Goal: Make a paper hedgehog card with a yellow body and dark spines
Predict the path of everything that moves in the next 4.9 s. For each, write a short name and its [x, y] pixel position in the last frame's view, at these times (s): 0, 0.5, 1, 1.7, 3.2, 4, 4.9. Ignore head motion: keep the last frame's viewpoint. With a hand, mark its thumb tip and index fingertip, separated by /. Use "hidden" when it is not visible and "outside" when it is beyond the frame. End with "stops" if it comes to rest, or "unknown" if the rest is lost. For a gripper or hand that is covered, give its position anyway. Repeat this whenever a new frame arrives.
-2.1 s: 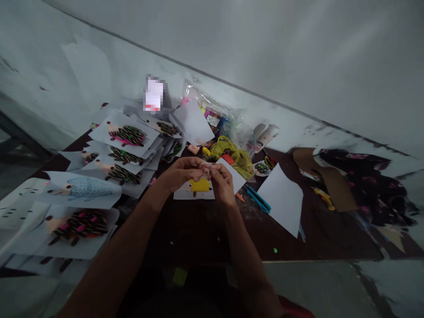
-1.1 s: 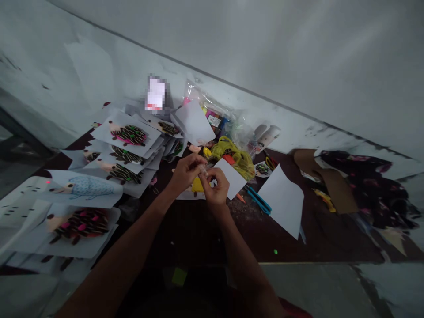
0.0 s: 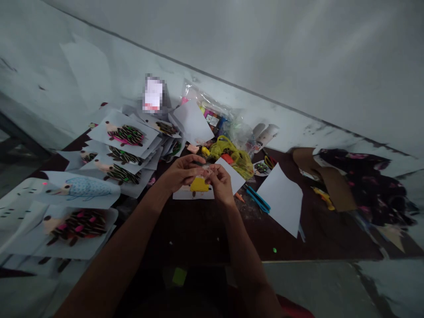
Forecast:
left hand: [206, 170]/[204, 163] [208, 169]/[206, 163] [206, 169]/[205, 164] [187, 163]/[189, 164] [189, 173]/[193, 177] stops
right hand: [207, 169]/[208, 168] [206, 170]/[208, 173] [212, 168]/[210, 173] [207, 192]/[204, 193] [205, 196]/[202, 197] [204, 202]/[199, 195] [210, 206]/[202, 194]

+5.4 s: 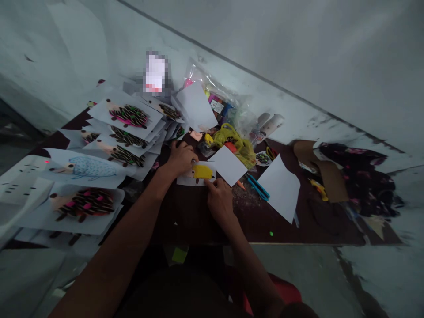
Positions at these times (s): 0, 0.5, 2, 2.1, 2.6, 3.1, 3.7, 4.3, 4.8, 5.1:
small blank white card: [228, 166] [228, 166] [228, 166] [228, 166] [223, 166] [237, 169] [214, 126] [202, 120] stops
red clay block: [230, 147] [230, 147] [230, 147] [230, 147] [230, 147] [230, 147] [230, 146] [230, 145] [226, 135] [199, 135]
left hand: [192, 159]/[197, 162] [192, 159]/[197, 162] [192, 146]/[198, 142] [193, 148]/[201, 142] [197, 155]/[206, 154] [194, 149]/[202, 149] [192, 150]/[198, 153] stops
right hand: [212, 189]/[204, 180] [213, 192]/[204, 181] [225, 161]/[220, 162] [226, 161]/[221, 161] [233, 163]/[233, 154] [250, 164]/[245, 162] [224, 130]/[231, 116] [230, 145]/[229, 143] [221, 137]/[223, 131] [214, 133]/[211, 131]

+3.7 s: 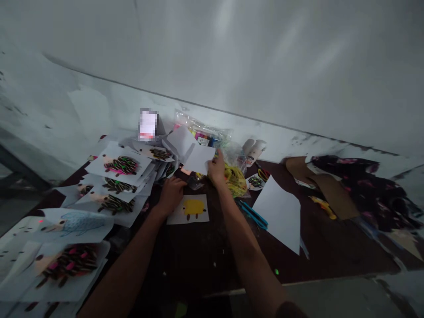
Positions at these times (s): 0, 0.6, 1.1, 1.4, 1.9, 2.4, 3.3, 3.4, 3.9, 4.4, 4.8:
small blank white card: [200, 160] [187, 156] stops
red clay block: [218, 176] [216, 175] [209, 168] [182, 173] stops
left hand: [181, 185]/[188, 186] [182, 186]/[188, 187] [182, 186]/[188, 187] [182, 187]/[188, 187] [186, 186]/[189, 186] [184, 187]/[188, 187] [186, 184]/[189, 185] [190, 186]/[193, 187] [189, 187]/[195, 184] [186, 187]/[188, 191] [178, 196]/[186, 196]
right hand: [209, 162]/[214, 148] [217, 174]/[217, 173] [207, 169]/[209, 162] [200, 166]/[198, 164] [216, 176]/[217, 173] unknown

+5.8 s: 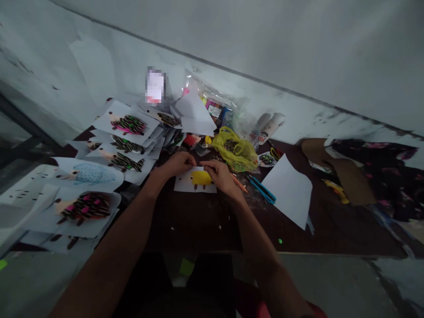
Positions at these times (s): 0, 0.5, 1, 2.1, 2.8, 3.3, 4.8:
right hand: [205, 167]/[199, 165] [198, 170]/[195, 172] [197, 169]/[194, 172] [197, 171]/[193, 172] [206, 165]/[201, 166] [216, 164]/[211, 164] [197, 169]/[194, 171]

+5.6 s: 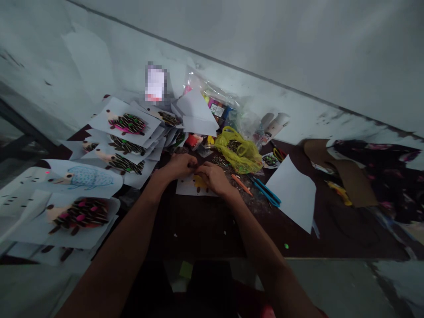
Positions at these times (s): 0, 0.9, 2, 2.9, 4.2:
yellow clay lump: [211, 140] [211, 140] [211, 140] [212, 141] [201, 152]
left hand: [192, 169]/[193, 172] [192, 169]/[194, 171] [190, 168]/[196, 169] [195, 154]/[196, 159] [204, 148]/[198, 147]
right hand: [199, 171]/[193, 174] [199, 174]/[192, 174] [200, 168]/[197, 169] [215, 146]/[214, 148] [208, 154]/[207, 153]

